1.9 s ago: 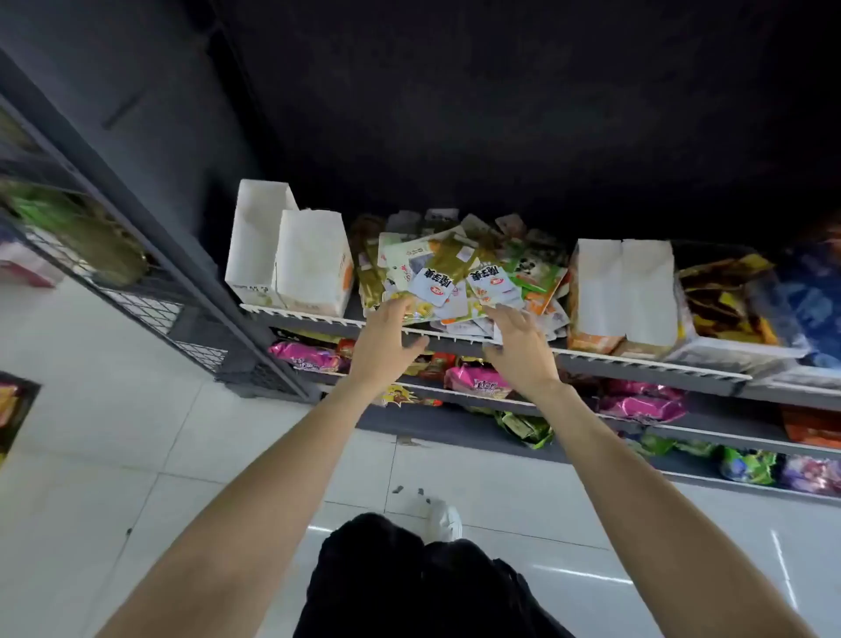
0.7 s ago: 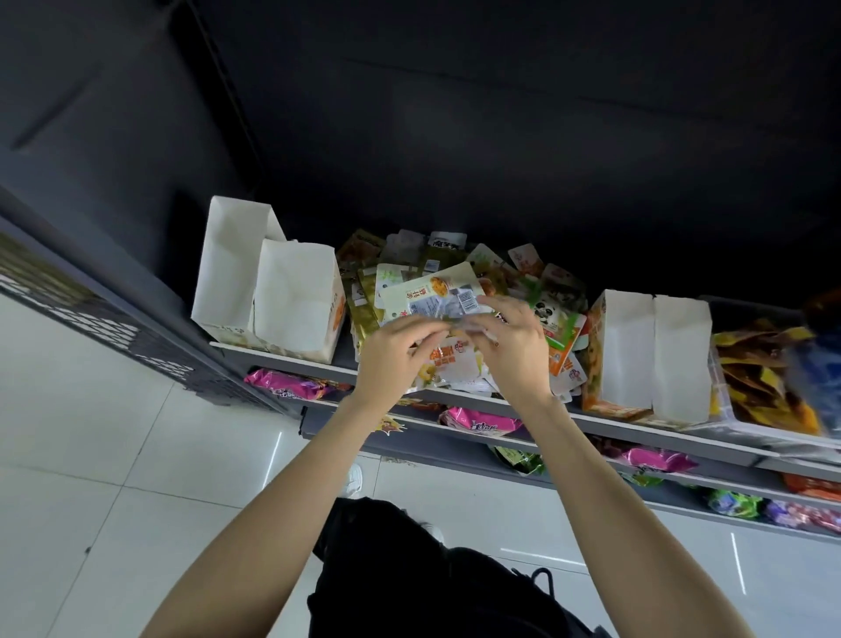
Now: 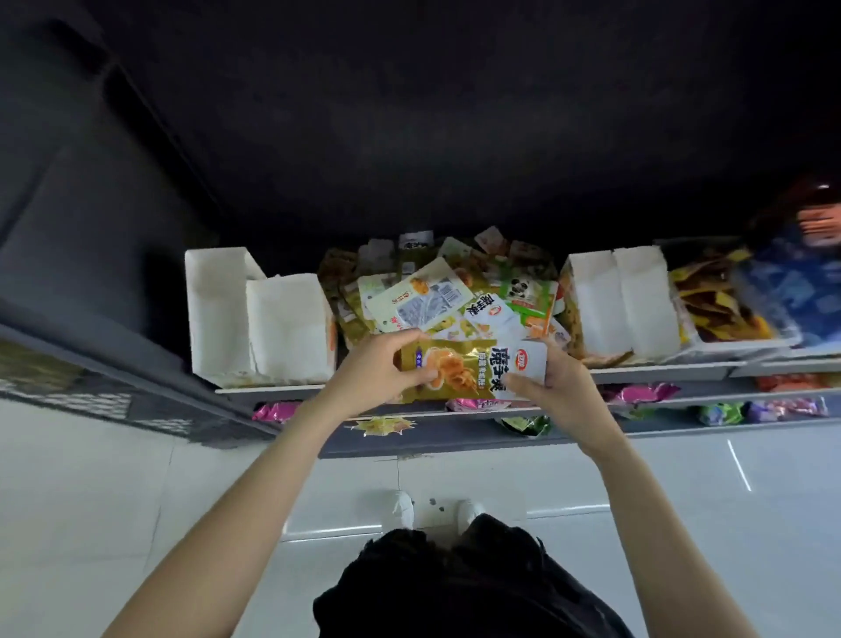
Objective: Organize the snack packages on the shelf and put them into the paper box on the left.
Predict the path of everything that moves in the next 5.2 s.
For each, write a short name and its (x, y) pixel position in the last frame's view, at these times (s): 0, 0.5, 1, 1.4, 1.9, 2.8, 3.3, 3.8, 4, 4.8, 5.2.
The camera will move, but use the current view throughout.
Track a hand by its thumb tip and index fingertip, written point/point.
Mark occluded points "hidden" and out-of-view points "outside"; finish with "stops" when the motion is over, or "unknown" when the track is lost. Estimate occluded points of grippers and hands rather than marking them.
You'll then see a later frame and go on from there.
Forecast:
gold and white konjac snack packet: (470, 370) (681, 314) (660, 342) stops
orange and white snack packet: (459, 356) (459, 356) (459, 356) (459, 356) (454, 345) (651, 301) (611, 342) stops
gold and white konjac snack packet: (478, 317) (478, 317) (478, 317) (478, 317) (478, 317) (478, 317) (478, 317) (478, 317) (486, 298) (637, 313) (691, 320)
left hand: (441, 369)/(435, 335) (608, 342)/(578, 304) (597, 348)/(587, 310) (461, 355)/(448, 333) (430, 369)/(420, 357) (593, 338)/(569, 301) (578, 344)/(582, 314) (472, 348)/(457, 317) (472, 347)/(456, 317) (575, 304)/(593, 278) (684, 318)/(695, 292)
right hand: (501, 377)/(504, 359) (726, 345)/(716, 324) (685, 373)/(663, 354) (545, 348)/(532, 332) (477, 341)/(481, 327) (690, 311)/(669, 288) (634, 366)/(612, 357) (495, 317)/(502, 295) (492, 310)/(508, 288) (686, 315)/(684, 309) (741, 324)/(730, 322)

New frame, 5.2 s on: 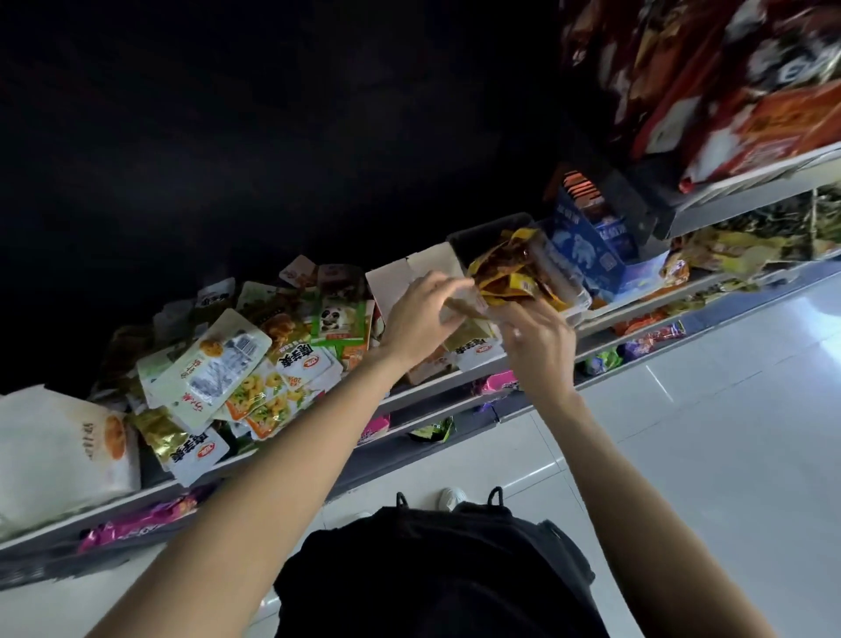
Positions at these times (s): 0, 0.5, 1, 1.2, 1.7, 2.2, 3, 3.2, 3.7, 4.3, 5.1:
gold and white konjac snack packet: (472, 313) (463, 333) stops
pale green enoki mushroom pouch: (212, 370) (212, 370) (220, 357) (225, 354) (140, 350) (161, 418) outside outside (59, 498) (43, 508) (43, 508)
gold and white konjac snack packet: (294, 350) (294, 350) (294, 350) (294, 350) (294, 350) (294, 350) (294, 350) (294, 350) (294, 350) (294, 350) (278, 346)
left hand: (465, 313)/(469, 284) (441, 344)/(461, 317) (241, 391)/(211, 363) (249, 388)/(217, 349) (87, 349)/(112, 346) (160, 456)/(169, 465) outside outside outside (116, 453)/(118, 430) (265, 407)/(250, 365)
right hand: (500, 312)/(491, 312) (487, 343)/(454, 336) (309, 383)/(293, 355) (286, 400)/(271, 373) (237, 365)/(245, 336) (176, 417)/(183, 413) outside outside (119, 530)/(53, 530) (241, 422)/(248, 384) (295, 371)/(321, 342)

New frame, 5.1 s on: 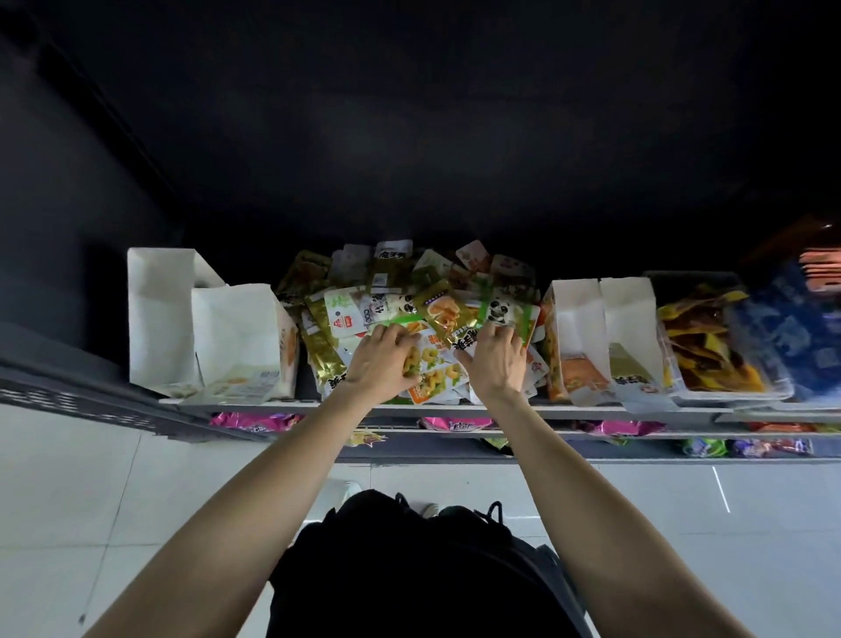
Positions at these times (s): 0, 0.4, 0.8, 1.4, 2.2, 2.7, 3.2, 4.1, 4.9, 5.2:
gold and white konjac snack packet: (453, 322) (477, 325) (598, 365) (655, 377) (632, 370) stops
orange and white snack packet: (423, 353) (423, 353) (423, 353) (423, 353) (450, 350) (524, 339) (647, 352) (591, 369) (610, 388) hidden
orange and white snack packet: (435, 381) (435, 381) (435, 381) (435, 381) (435, 381) (435, 381) (435, 381) (459, 357) (633, 339) (588, 369)
left hand: (422, 373)/(418, 329) (424, 330)/(407, 307) (574, 358)/(582, 347) (640, 362)/(649, 358) (456, 371)/(429, 325) (525, 349)/(522, 325) (567, 366)/(544, 323) (458, 358)/(437, 323) (635, 336)/(625, 325) (594, 348)/(587, 346)
right hand: (457, 350)/(486, 332) (502, 333)/(509, 321) (627, 376)/(628, 354) (697, 394)/(673, 371) (491, 370)/(483, 345) (529, 346)/(532, 326) (667, 348)/(664, 345) (573, 363)/(562, 352) (678, 350)/(665, 346) (617, 365)/(605, 354)

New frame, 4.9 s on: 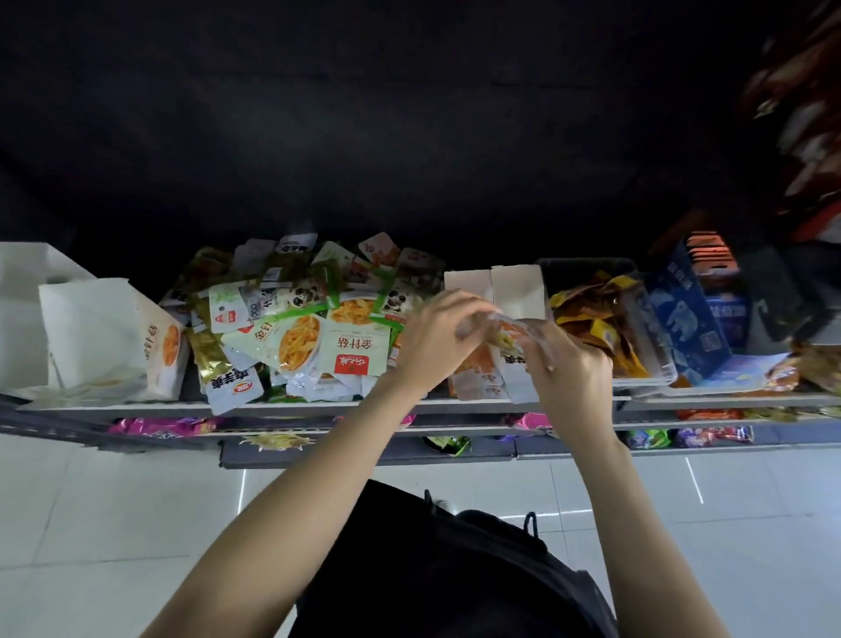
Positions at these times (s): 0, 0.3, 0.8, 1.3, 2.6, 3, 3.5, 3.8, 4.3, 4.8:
orange and white snack packet: (501, 325) (476, 358) (470, 358) (476, 359) stops
pale green enoki mushroom pouch: (353, 337) (353, 337) (358, 331) (352, 303) (45, 315) (80, 394) (105, 388) stops
green and white panda snack packet: (267, 301) (267, 301) (267, 301) (267, 301) (267, 301) (267, 301) (267, 301) (266, 299) (190, 287) (24, 260)
left hand: (495, 320)/(495, 310) (476, 337)/(473, 335) (375, 366)/(374, 335) (354, 321)/(352, 314) (61, 436)/(62, 414) (36, 408)/(42, 403) (103, 370)/(103, 357) (230, 315)/(219, 316) (166, 300)/(170, 291) outside
right hand: (534, 334)/(526, 331) (499, 353)/(486, 342) (469, 378)/(460, 354) (377, 371)/(395, 321) (102, 322)/(103, 311) (98, 373)/(96, 370) (270, 332)/(266, 305) (288, 349)/(297, 313) (210, 295)/(187, 213) (31, 260)/(35, 250)

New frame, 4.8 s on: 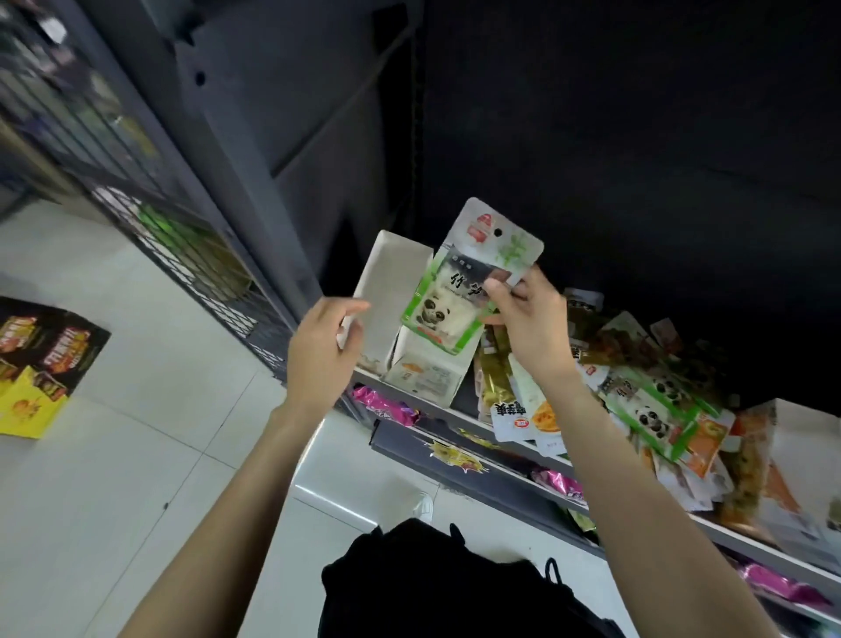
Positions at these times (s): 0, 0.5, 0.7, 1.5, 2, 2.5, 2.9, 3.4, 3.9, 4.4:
green and white panda snack packet: (470, 276) (369, 298) (361, 330) (362, 350) stops
pale green enoki mushroom pouch: (536, 403) (536, 403) (536, 403) (549, 388) (546, 395) (474, 334) (422, 367) (429, 376) (438, 375) (438, 375)
pale green enoki mushroom pouch: hidden hidden hidden hidden hidden hidden (555, 366) (544, 362) (554, 379) (563, 396)
left hand: (355, 321)/(365, 304) (345, 359)/(350, 357) (340, 358)/(347, 353) (554, 403)/(541, 370) (546, 402)/(531, 392) (450, 329)/(432, 326) (399, 350)/(402, 344) (402, 375)/(415, 361) (549, 387)/(554, 357) (562, 377)/(563, 373)
right hand: (489, 282)/(489, 274) (386, 303)/(390, 305) (380, 327)/(378, 320) (596, 429)/(597, 405) (578, 405)/(594, 393) (506, 353)/(505, 350) (458, 366)/(453, 368) (541, 384)/(536, 371) (600, 418)/(588, 405) (595, 400)/(588, 387)

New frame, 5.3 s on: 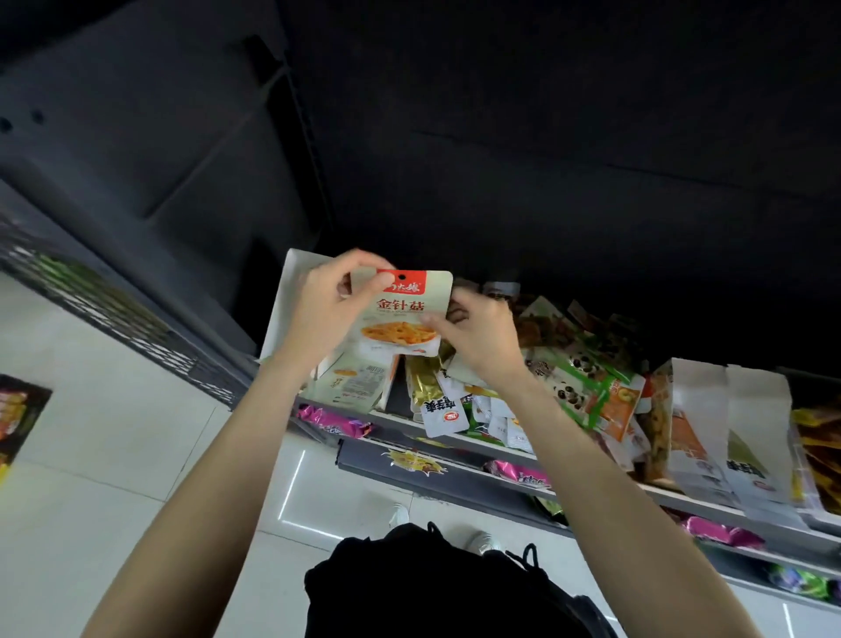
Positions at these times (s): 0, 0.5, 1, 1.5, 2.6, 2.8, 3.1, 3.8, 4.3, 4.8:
pale green enoki mushroom pouch: (399, 312) (353, 377) (339, 380) (339, 380) hidden hidden hidden hidden hidden hidden
pale green enoki mushroom pouch: hidden (473, 364) (470, 371) (493, 375) (343, 376) (347, 376) (339, 370) (339, 370) (339, 370) hidden
pale green enoki mushroom pouch: hidden hidden hidden hidden (475, 366) (475, 366) (476, 379) (491, 318) (423, 312) (339, 373)
left hand: (390, 275)/(395, 267) (322, 370)/(320, 366) (404, 380)/(411, 363) (479, 364)/(480, 358) (324, 367)/(324, 362) (325, 381)/(328, 374) (423, 365)/(423, 349) (470, 319)/(460, 312) (319, 348)/(320, 331) (334, 383)/(339, 371)
right hand: (423, 316)/(431, 298) (370, 379)/(373, 376) (487, 401)/(491, 375) (506, 379)/(506, 376) (374, 370)/(369, 363) (371, 394)/(366, 377) (491, 399)/(489, 374) (531, 330)/(529, 329) (451, 321)/(456, 310) (371, 367)/(365, 356)

